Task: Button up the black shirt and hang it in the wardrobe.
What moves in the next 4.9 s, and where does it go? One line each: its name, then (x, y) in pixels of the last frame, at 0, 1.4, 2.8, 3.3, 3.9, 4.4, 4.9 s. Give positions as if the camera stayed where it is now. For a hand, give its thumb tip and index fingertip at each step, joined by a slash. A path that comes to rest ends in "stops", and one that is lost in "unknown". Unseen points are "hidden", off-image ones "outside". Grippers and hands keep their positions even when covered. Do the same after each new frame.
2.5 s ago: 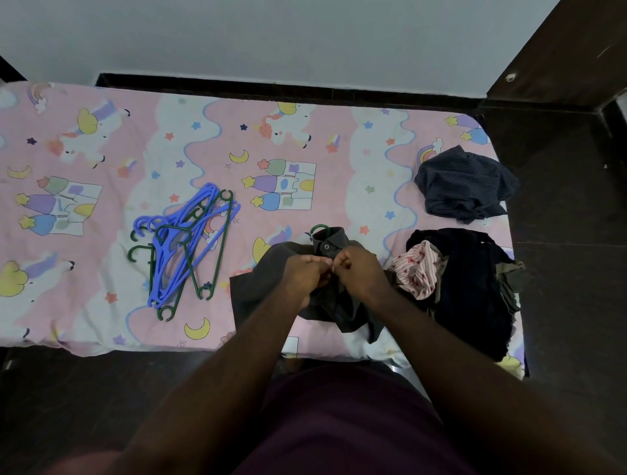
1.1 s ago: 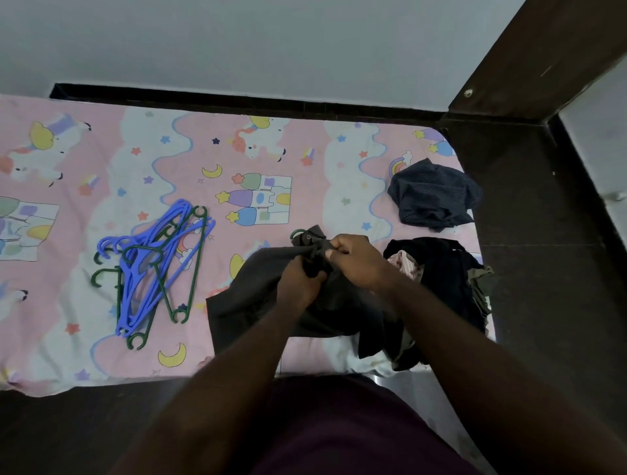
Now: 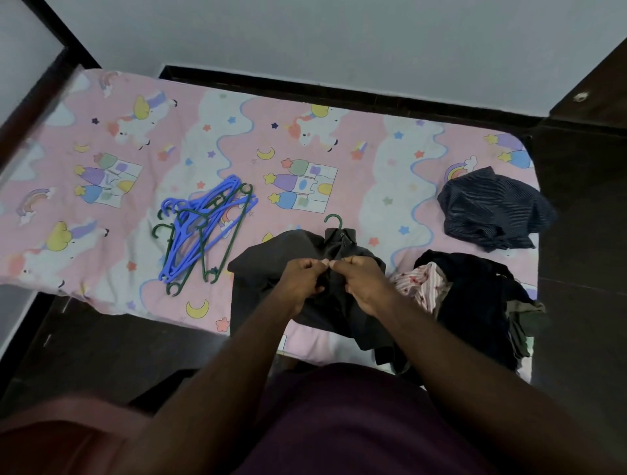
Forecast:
black button-up shirt: (309, 284) (305, 282) (296, 284) (312, 290) (318, 289) (317, 289) (313, 288)
left hand: (325, 261)/(331, 272) (310, 248)/(315, 259) (299, 259)/(289, 263) (318, 267)/(314, 283) (325, 266)/(326, 279) (323, 265)/(321, 284) (322, 266)/(326, 273)
right hand: (329, 264)/(327, 268) (321, 284)/(325, 287) (358, 243)/(361, 255) (334, 265)/(336, 271) (334, 267)/(331, 272) (329, 266)/(330, 266) (331, 267)/(326, 269)

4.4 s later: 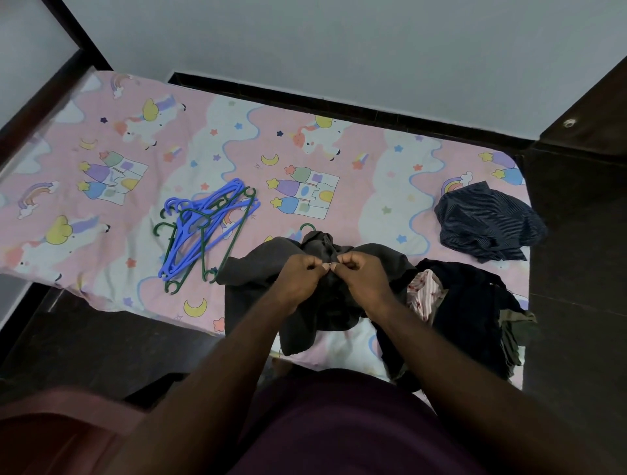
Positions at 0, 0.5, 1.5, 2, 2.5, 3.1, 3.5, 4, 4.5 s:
black button-up shirt: (319, 286) (316, 285) (297, 278) (298, 276) (305, 275) (325, 283) (334, 287) (323, 288) (302, 297)
left hand: (327, 263)/(324, 281) (325, 264)/(329, 271) (310, 245)/(314, 252) (284, 230)/(288, 241) (274, 232)/(271, 224) (330, 298)/(324, 302) (333, 305)/(336, 313) (324, 308)/(326, 320) (319, 318)/(314, 332)
right hand: (332, 264)/(333, 265) (334, 265)/(329, 266) (314, 247)/(314, 254) (323, 222)/(335, 230) (354, 213)/(356, 218) (348, 295)/(350, 302) (346, 299)/(347, 305) (334, 306)/(333, 313) (327, 317)/(329, 326)

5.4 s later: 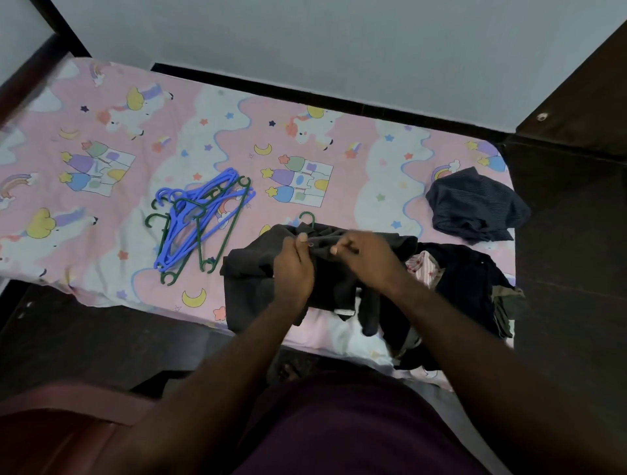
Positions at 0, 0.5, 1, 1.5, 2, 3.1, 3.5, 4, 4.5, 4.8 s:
black button-up shirt: (318, 274) (324, 269) (304, 272) (308, 274) (331, 283) (312, 296) (307, 293) (310, 288) stops
left hand: (303, 233)/(305, 250) (290, 239)/(291, 235) (335, 275)/(320, 263) (345, 260)/(330, 253) (302, 246)/(302, 243) (311, 304)/(318, 304) (309, 307)/(315, 313) (328, 315)/(333, 320) (328, 301)/(334, 308) (332, 303)/(335, 306)
right hand: (333, 248)/(339, 254) (380, 235)/(387, 234) (351, 228)/(355, 239) (364, 230)/(372, 248) (381, 241)/(395, 250) (321, 305)/(325, 315) (319, 305)/(320, 314) (334, 315)/(338, 321) (335, 305)/(339, 310) (341, 297)/(345, 311)

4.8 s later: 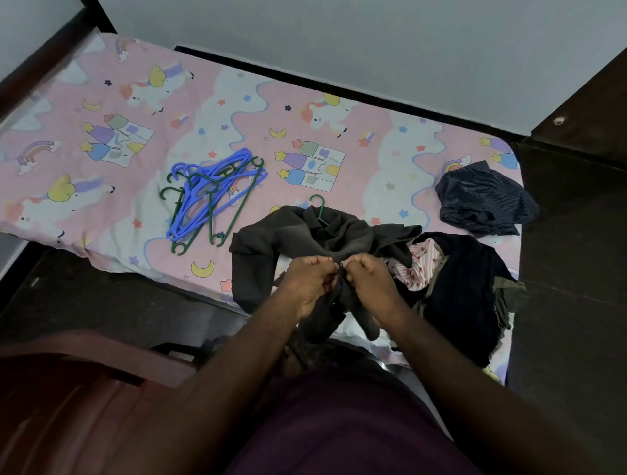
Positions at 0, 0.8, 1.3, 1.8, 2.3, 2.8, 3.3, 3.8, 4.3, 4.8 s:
black button-up shirt: (318, 251) (324, 249) (339, 231) (325, 247) (322, 249) (314, 249) (311, 250) (309, 245) stops
left hand: (338, 269)/(340, 270) (332, 264)/(333, 266) (347, 158)/(340, 167) (340, 244)/(341, 254) (338, 253)/(338, 264) (333, 277)/(328, 292) (326, 262)/(327, 282) (323, 257)/(330, 268) (324, 255)/(331, 268) (312, 269)/(303, 267)
right hand: (347, 264)/(350, 275) (362, 240)/(360, 243) (396, 180)/(404, 197) (351, 247)/(354, 253) (349, 257)/(347, 259) (347, 273)/(348, 279) (336, 262)/(336, 268) (334, 263)/(333, 262) (334, 256)/(334, 261) (319, 255)/(318, 257)

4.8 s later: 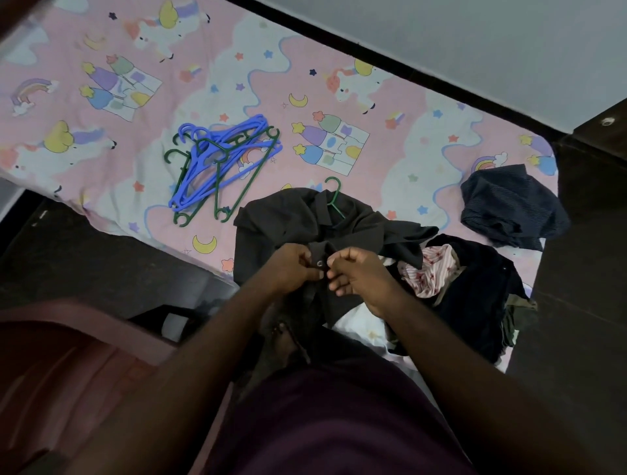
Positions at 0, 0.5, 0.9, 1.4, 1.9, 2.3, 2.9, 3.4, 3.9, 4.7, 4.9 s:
black button-up shirt: (318, 247) (317, 233) (312, 235) (327, 214) (353, 122) outside hidden hidden hidden hidden hidden
green plastic hanger: (335, 196) (338, 186) (336, 193) (354, 152) outside hidden hidden hidden hidden hidden hidden
left hand: (322, 275)/(312, 272) (324, 226)/(317, 226) (315, 225)/(310, 225) (323, 224)/(317, 229) (266, 106)/(259, 90) unknown
right hand: (331, 262)/(330, 264) (343, 211)/(345, 215) (340, 215)/(344, 209) (362, 171)/(366, 155) (395, 30)/outside unknown

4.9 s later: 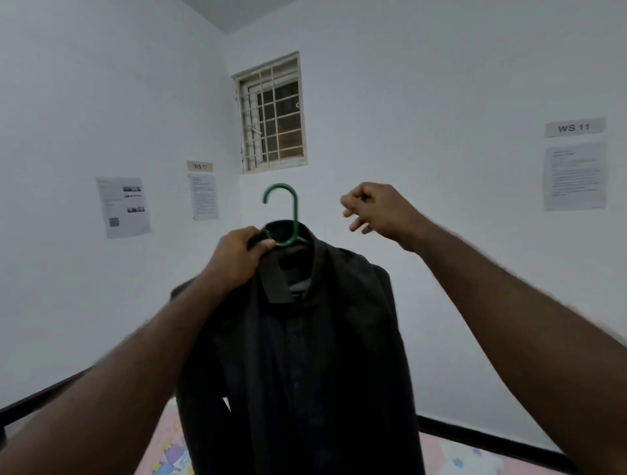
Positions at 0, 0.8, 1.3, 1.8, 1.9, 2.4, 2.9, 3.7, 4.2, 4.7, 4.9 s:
black button-up shirt: (299, 357) (279, 371) (272, 379) (282, 390) (281, 391) (267, 396) (268, 392) (290, 367) (279, 379) (301, 379) (301, 383)
green plastic hanger: (289, 221) (250, 226) (241, 238) (269, 246) (268, 248) (260, 246) (271, 244) (295, 221) (282, 221) (282, 227) (290, 233)
left hand: (271, 239)/(262, 249) (234, 247)/(226, 258) (223, 257)/(218, 263) (249, 265)/(240, 271) (247, 266)/(239, 272) (240, 264)/(234, 270) (249, 264)/(246, 262) (202, 279)/(198, 265) (212, 269)/(215, 272) (218, 291)/(219, 293) (214, 291)/(219, 293)
right hand: (342, 199)/(346, 207) (386, 280)/(386, 288) (376, 276)/(373, 282) (326, 278)/(329, 277) (331, 295)/(332, 296) (337, 291)/(341, 296) (326, 288)/(322, 294) (331, 263)/(329, 259) (351, 277)/(344, 277) (351, 263)/(349, 266) (351, 281)/(350, 280)

